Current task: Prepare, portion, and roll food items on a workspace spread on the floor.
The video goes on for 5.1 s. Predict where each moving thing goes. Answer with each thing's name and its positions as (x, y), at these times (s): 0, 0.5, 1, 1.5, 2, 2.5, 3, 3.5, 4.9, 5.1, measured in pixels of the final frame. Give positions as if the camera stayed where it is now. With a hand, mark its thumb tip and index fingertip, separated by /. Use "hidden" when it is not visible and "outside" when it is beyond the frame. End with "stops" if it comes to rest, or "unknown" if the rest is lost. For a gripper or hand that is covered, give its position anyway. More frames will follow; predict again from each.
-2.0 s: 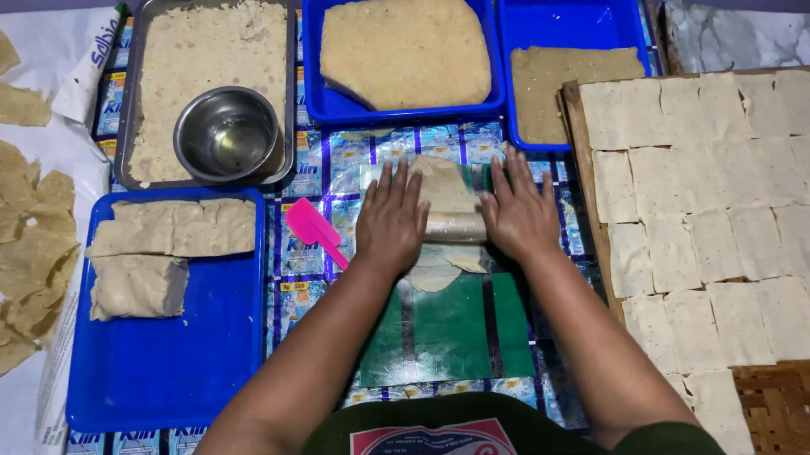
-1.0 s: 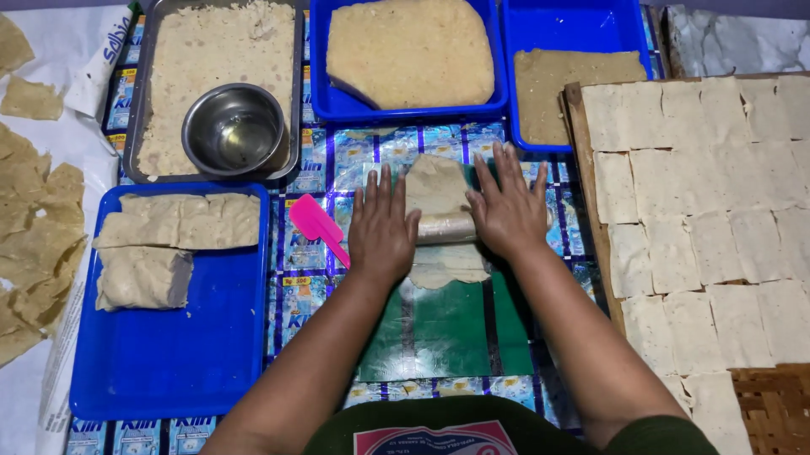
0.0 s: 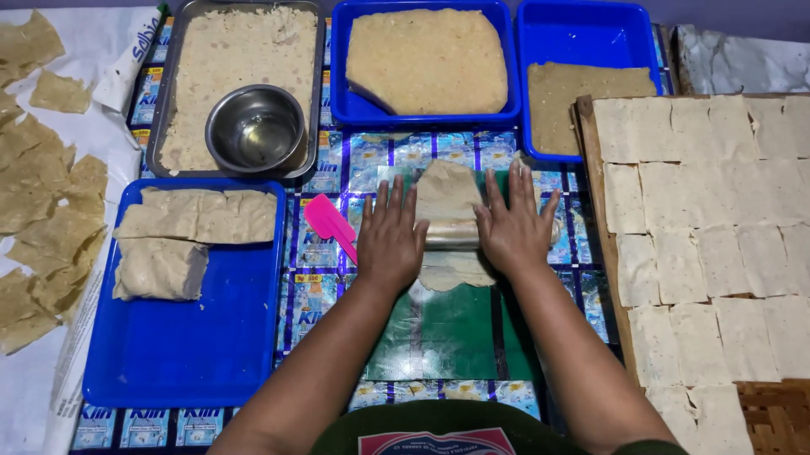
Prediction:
wooden rolling pin: (453, 234) (461, 203) (442, 138) (336, 199) (354, 214) stops
pink plastic spatula: (339, 231) (339, 231) (315, 216) (396, 243) (550, 250) (514, 248) (467, 248) (505, 316) (552, 247) (553, 227)
left hand: (427, 221)/(412, 187) (439, 165)/(418, 135) (415, 208)/(384, 174) (347, 268)/(306, 244) (355, 269)/(334, 244) (354, 277)/(334, 253) stops
right hand: (478, 207)/(489, 173) (490, 136)/(499, 114) (338, 274)/(351, 266) (404, 257)/(403, 246) (559, 256)/(559, 256) (522, 255)/(520, 249) (474, 253)/(477, 248) (503, 327)/(513, 327) (563, 254)/(559, 247) (563, 237)/(559, 227)

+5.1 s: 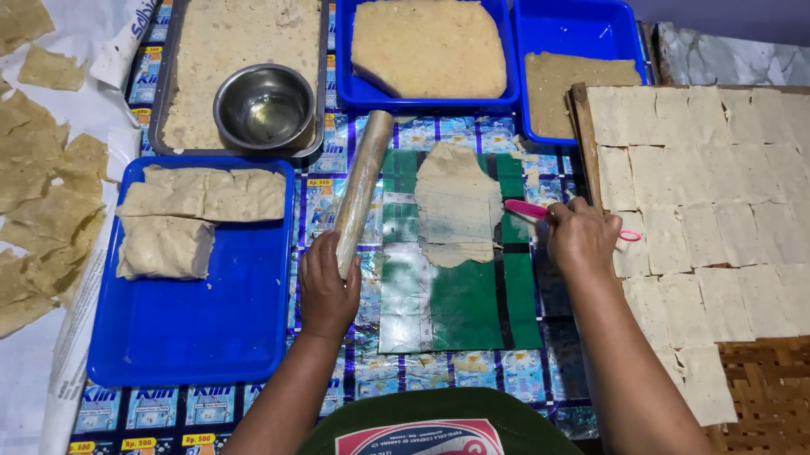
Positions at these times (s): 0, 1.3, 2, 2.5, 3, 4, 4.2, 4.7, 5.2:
pink plastic spatula: (545, 214) (461, 292) (435, 258) (441, 223) (504, 281) (486, 289) (457, 281) (449, 280) (495, 279)
right hand: (554, 224)/(550, 214) (463, 309)/(471, 305) (432, 268)/(441, 270) (439, 233)/(451, 236) (503, 282)/(498, 295) (484, 298)/(481, 304) (455, 293)/(457, 289) (443, 290)/(446, 285) (505, 306)/(492, 278)

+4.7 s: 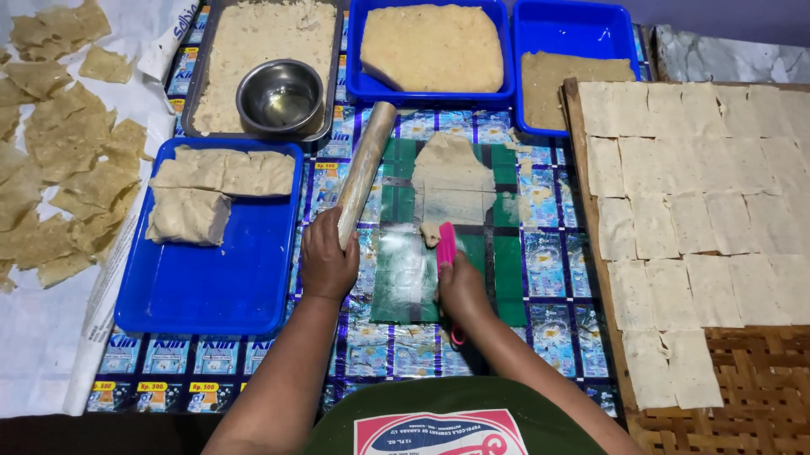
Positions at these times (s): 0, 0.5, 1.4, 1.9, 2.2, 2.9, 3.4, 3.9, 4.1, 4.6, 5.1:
pink plastic spatula: (447, 259) (490, 258) (539, 179) (418, 264) (506, 234) (462, 232) (454, 230) (465, 233) (491, 238) (507, 239) (519, 233)
thin rectangular dough slice: (453, 206) (453, 206) (453, 206) (453, 206) (453, 206) (472, 214) (454, 213) (451, 218) (443, 214) (498, 200) (621, 294)
small lump of dough trimmings: (430, 234) (430, 242) (430, 242) (404, 242) (416, 236) stops
left hand: (356, 234)/(342, 210) (356, 234)/(342, 209) (354, 231)/(341, 207) (355, 231)/(338, 208) (380, 225)/(372, 202) (440, 194)/(456, 202) (445, 193)/(451, 203) (456, 207)/(452, 202) (435, 199)/(435, 194) (511, 187)/(519, 181) (604, 259)/(600, 257)
right hand: (440, 267)/(444, 265) (498, 283)/(488, 258) (541, 182)/(547, 182) (427, 289)/(427, 277) (502, 245)/(509, 251) (463, 249)/(472, 245) (454, 251)/(466, 248) (468, 245)/(467, 245) (489, 252)/(496, 250) (547, 240)/(516, 238) (711, 328)/(666, 310)

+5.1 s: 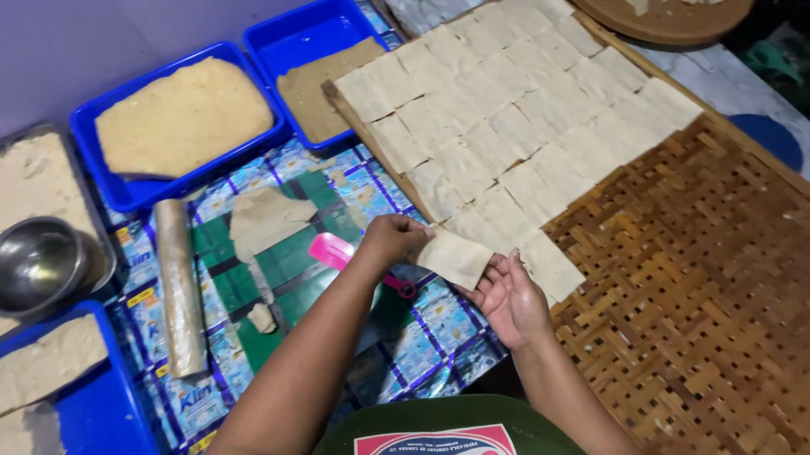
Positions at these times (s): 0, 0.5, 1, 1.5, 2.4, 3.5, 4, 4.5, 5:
wooden rolling pin: (180, 287) (180, 287) (180, 287) (180, 287) (180, 287) (186, 304) stops
pink plastic spatula: (352, 262) (352, 262) (352, 262) (352, 262) (352, 262) (276, 348) (268, 241) (315, 258) (260, 236)
flattened piece of dough: (267, 220) (267, 220) (267, 220) (267, 220) (267, 220) (267, 220) (265, 233) (250, 238) (250, 238)
thin rectangular dough slice: (454, 258) (571, 237) (567, 236) (575, 231) (566, 262) stops
left hand: (426, 237)/(425, 235) (553, 208)/(552, 208) (552, 208)/(549, 206) (549, 203)/(552, 204) (470, 270)/(474, 252) (205, 387)/(187, 364) (204, 387)/(180, 361) (207, 379)/(178, 355) (194, 369)/(160, 346)
right hand: (519, 250)/(484, 255) (631, 249)/(605, 247) (625, 250)/(598, 250) (638, 240)/(608, 246) (577, 277)/(587, 271) (309, 346)/(288, 339) (295, 254)/(297, 251) (333, 268)/(328, 262) (296, 250)/(286, 228)

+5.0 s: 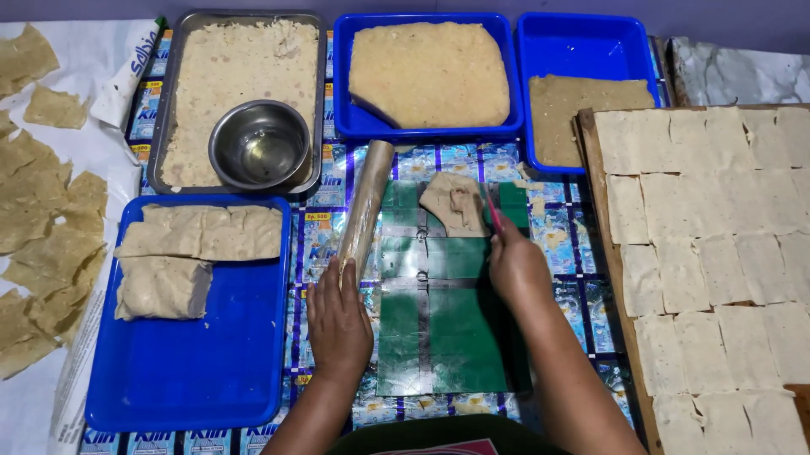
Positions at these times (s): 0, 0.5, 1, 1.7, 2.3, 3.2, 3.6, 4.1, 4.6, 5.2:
wooden rolling pin: (362, 221) (366, 219) (456, 215) (461, 212) (459, 246) (464, 274) (456, 270) (457, 233) (461, 280) (404, 234)
pink plastic spatula: (496, 220) (440, 236) (443, 358) (443, 358) (443, 358) (443, 358) (443, 358) (443, 358) (443, 358) (431, 345)
flattened piece of dough: (454, 203) (458, 203) (459, 192) (462, 208) (460, 226) (458, 229) (454, 237) (460, 254) (457, 241) (461, 239)
left hand: (359, 298)/(348, 263) (373, 257)/(348, 221) (429, 248)/(427, 206) (436, 176)/(418, 191) (424, 184)/(414, 199) (432, 281)/(422, 245) (428, 256)/(415, 224) (426, 176)/(410, 141) (424, 301)/(417, 263) (383, 300)/(357, 271)
right hand: (499, 242)/(497, 214) (459, 258)/(442, 230) (498, 206)/(505, 194) (501, 187)/(510, 196) (497, 206)/(511, 206) (496, 285)/(507, 242) (484, 260)/(504, 218) (489, 175)/(503, 138) (495, 298)/(508, 258) (447, 356)/(442, 334)

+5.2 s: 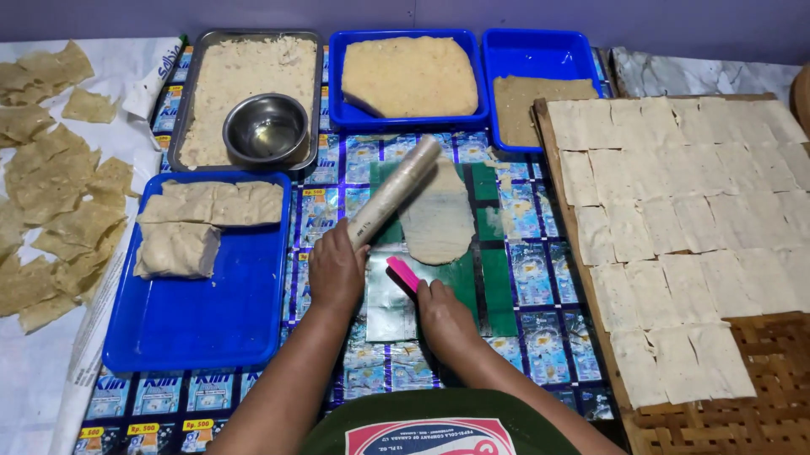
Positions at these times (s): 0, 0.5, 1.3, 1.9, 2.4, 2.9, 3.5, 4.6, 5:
wooden rolling pin: (387, 198) (360, 192) (360, 185) (364, 184) (361, 182) (362, 182) (360, 182) stops
pink plastic spatula: (411, 281) (483, 267) (475, 216) (514, 206) (513, 193) (504, 192) (435, 192) (420, 242) (418, 207)
left hand: (368, 249)/(345, 221) (355, 248)/(352, 225) (355, 241)/(353, 221) stops
right hand: (426, 302)/(422, 283) (479, 282)/(487, 292) (476, 230)/(482, 240) (522, 215)/(523, 211) (525, 208)/(522, 201) (514, 200)/(514, 197) (442, 198)/(443, 197) (427, 254)/(436, 253) (424, 219)/(435, 217)

